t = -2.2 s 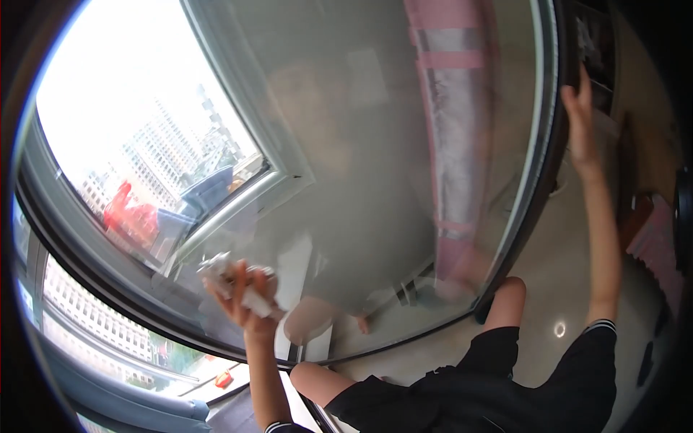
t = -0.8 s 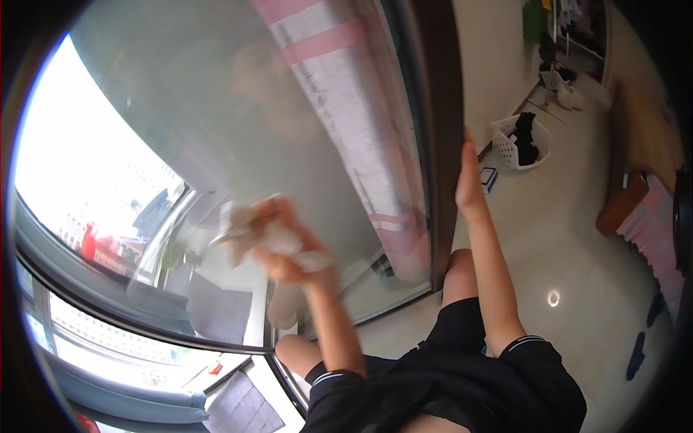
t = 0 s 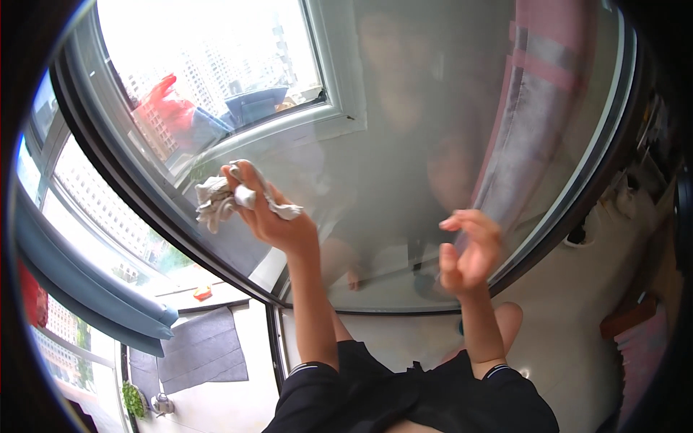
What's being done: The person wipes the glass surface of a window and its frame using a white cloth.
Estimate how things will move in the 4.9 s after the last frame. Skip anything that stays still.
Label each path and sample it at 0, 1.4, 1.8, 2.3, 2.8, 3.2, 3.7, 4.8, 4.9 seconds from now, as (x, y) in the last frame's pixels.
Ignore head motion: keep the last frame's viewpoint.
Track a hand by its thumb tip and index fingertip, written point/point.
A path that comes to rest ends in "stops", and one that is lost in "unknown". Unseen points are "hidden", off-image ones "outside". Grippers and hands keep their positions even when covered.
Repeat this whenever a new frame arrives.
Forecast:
white cloth: (230, 198) (402, 173) (396, 264) (409, 258) (401, 327) (417, 233) (420, 128) (415, 227) (415, 235)
left hand: (263, 187)/(246, 160) (433, 184)/(424, 151) (414, 284)/(411, 261) (408, 271)/(381, 255) (397, 330)/(395, 322) (407, 255)/(402, 236) (413, 150)/(424, 129) (412, 243)/(412, 233) (410, 251)/(411, 239)
right hand: (444, 242)/(459, 218) (414, 189)/(428, 158) (409, 269)/(408, 264) (410, 271)/(422, 238) (402, 336)/(410, 316) (429, 248)/(427, 233) (434, 146)/(426, 122) (410, 239)/(417, 226) (411, 246)/(417, 234)

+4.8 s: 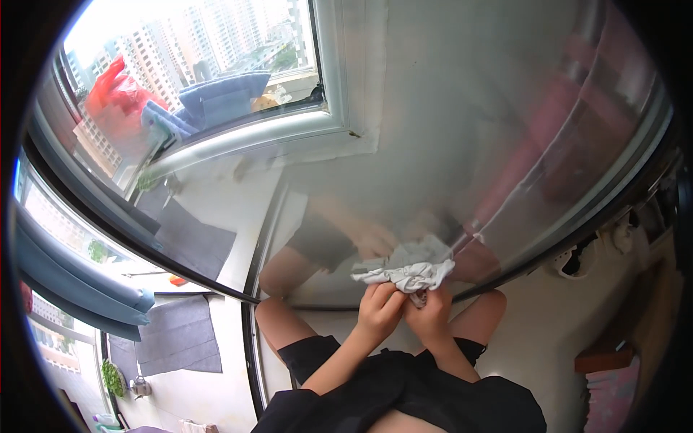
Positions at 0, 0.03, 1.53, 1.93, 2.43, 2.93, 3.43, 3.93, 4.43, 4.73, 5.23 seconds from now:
white cloth: (407, 275) (405, 280) (385, 294) (410, 266) (393, 302) (613, 171) (300, 235) (624, 166) (409, 258) (431, 283) (579, 134)
left hand: (400, 293)/(402, 285) (397, 296)/(400, 287) (388, 303)/(387, 296) (382, 282)/(380, 280) (388, 302)/(391, 296) (255, 279)/(219, 270) (275, 293)/(245, 284) (318, 239)/(280, 194) unknown
right hand: (399, 288)/(410, 276) (398, 291)/(408, 279) (392, 301)/(396, 293) (389, 291)/(392, 275) (400, 312)/(402, 286) (603, 132)/(627, 122) (309, 253)/(271, 242) (601, 166)/(619, 133) (388, 267)/(381, 257) (407, 282)/(411, 283) (526, 150)/(528, 87)

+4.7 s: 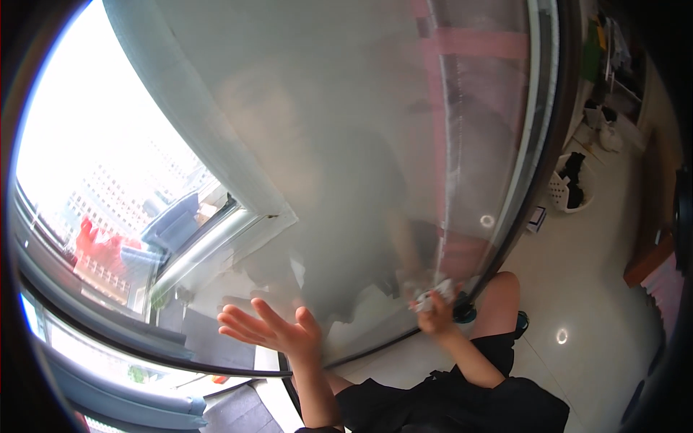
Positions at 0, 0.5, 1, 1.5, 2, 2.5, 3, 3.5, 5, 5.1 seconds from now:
white cloth: (434, 296) (412, 117) (360, 317) (420, 287) (421, 285) (421, 288) (423, 292) (423, 315) (376, 344) (389, 347)
left hand: (306, 307)/(250, 293) (315, 318)/(273, 315) (390, 328)/(381, 311) (456, 302)/(455, 290) (460, 317)/(459, 308) (455, 322)/(453, 313) (447, 326)/(445, 318) (454, 324)/(454, 315) (379, 350)/(370, 342) (389, 347)/(381, 340)
right hand: (413, 304)/(414, 305) (373, 172)/(335, 115) (361, 335)/(345, 332) (427, 292)/(422, 277) (418, 300)/(408, 289) (413, 305)/(399, 296) (411, 307)/(400, 296) (427, 312)/(424, 303) (381, 353)/(372, 341) (386, 348)/(383, 339)

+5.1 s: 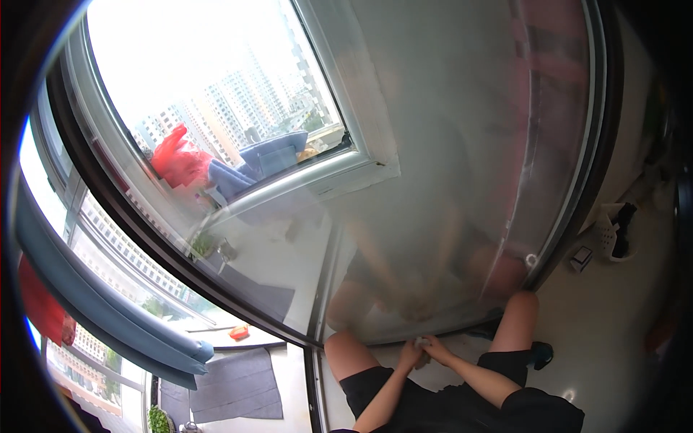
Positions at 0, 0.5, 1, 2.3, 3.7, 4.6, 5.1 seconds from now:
white cloth: (421, 343) (426, 324) (435, 325) (481, 266) (417, 255) (412, 227) (415, 297)
left hand: (422, 342)/(415, 335) (423, 334)/(419, 321) (427, 333)/(428, 321) (406, 289)/(399, 273) (414, 276)/(421, 270) (378, 254)/(382, 234) (404, 306)/(404, 298)
right hand: (419, 342)/(418, 334) (423, 340)/(419, 329) (430, 336)/(426, 331) (455, 278)/(467, 266) (422, 271)/(428, 255) (411, 247)/(406, 227) (421, 305)/(416, 288)

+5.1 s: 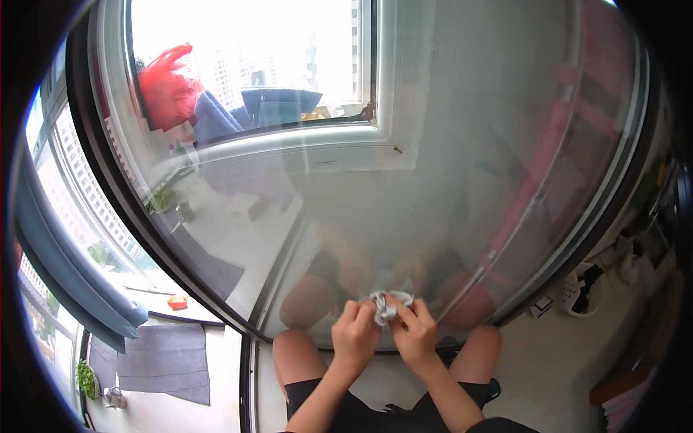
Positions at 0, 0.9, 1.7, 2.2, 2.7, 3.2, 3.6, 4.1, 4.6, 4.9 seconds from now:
white cloth: (388, 305) (377, 301) (372, 283) (381, 323) (393, 327) (522, 284) (521, 261) (469, 190) (561, 212) (547, 213)
left hand: (372, 312)/(376, 304) (362, 307)/(362, 299) (369, 294)/(354, 294) (373, 332)/(373, 320) (386, 337)/(383, 321) (483, 321)/(496, 305) (486, 293)/(498, 270) (352, 295)/(326, 278) (361, 290)/(328, 278) (374, 293)/(338, 280)
right hand: (392, 315)/(392, 295) (380, 306)/(384, 298) (381, 288)/(379, 278) (386, 327)/(390, 319) (390, 335)/(400, 321) (510, 299)/(530, 283) (504, 277)/(530, 258) (461, 216)/(477, 187) (550, 219)/(570, 203) (546, 217)/(580, 198)

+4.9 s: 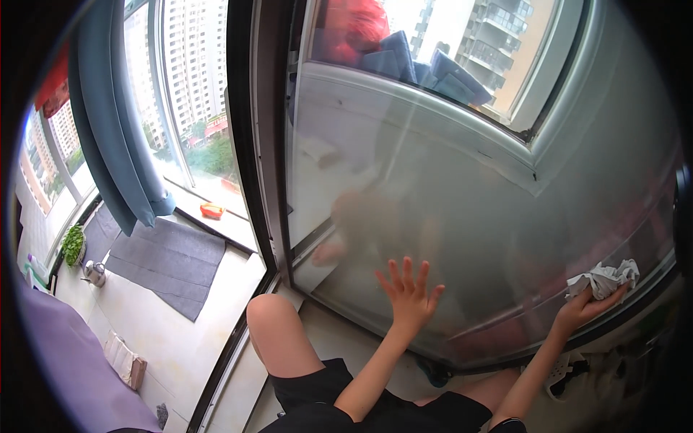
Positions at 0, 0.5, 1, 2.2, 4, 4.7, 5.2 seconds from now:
white cloth: (602, 280) (457, 231) (519, 87) (384, 0) (387, 197) (473, 231) (432, 278)
left hand: (442, 285)/(425, 259) (437, 290)/(422, 264) (314, 217)/(287, 192) (310, 251)/(278, 228) (293, 258)/(290, 239) (370, 231)/(378, 201) (423, 281)/(413, 240)
right hand: (600, 283)/(627, 280) (462, 251)/(450, 238) (520, 97)/(507, 47) (374, 40)/(351, 5) (391, 207)/(395, 205) (441, 238)/(450, 226) (428, 298)/(451, 272)

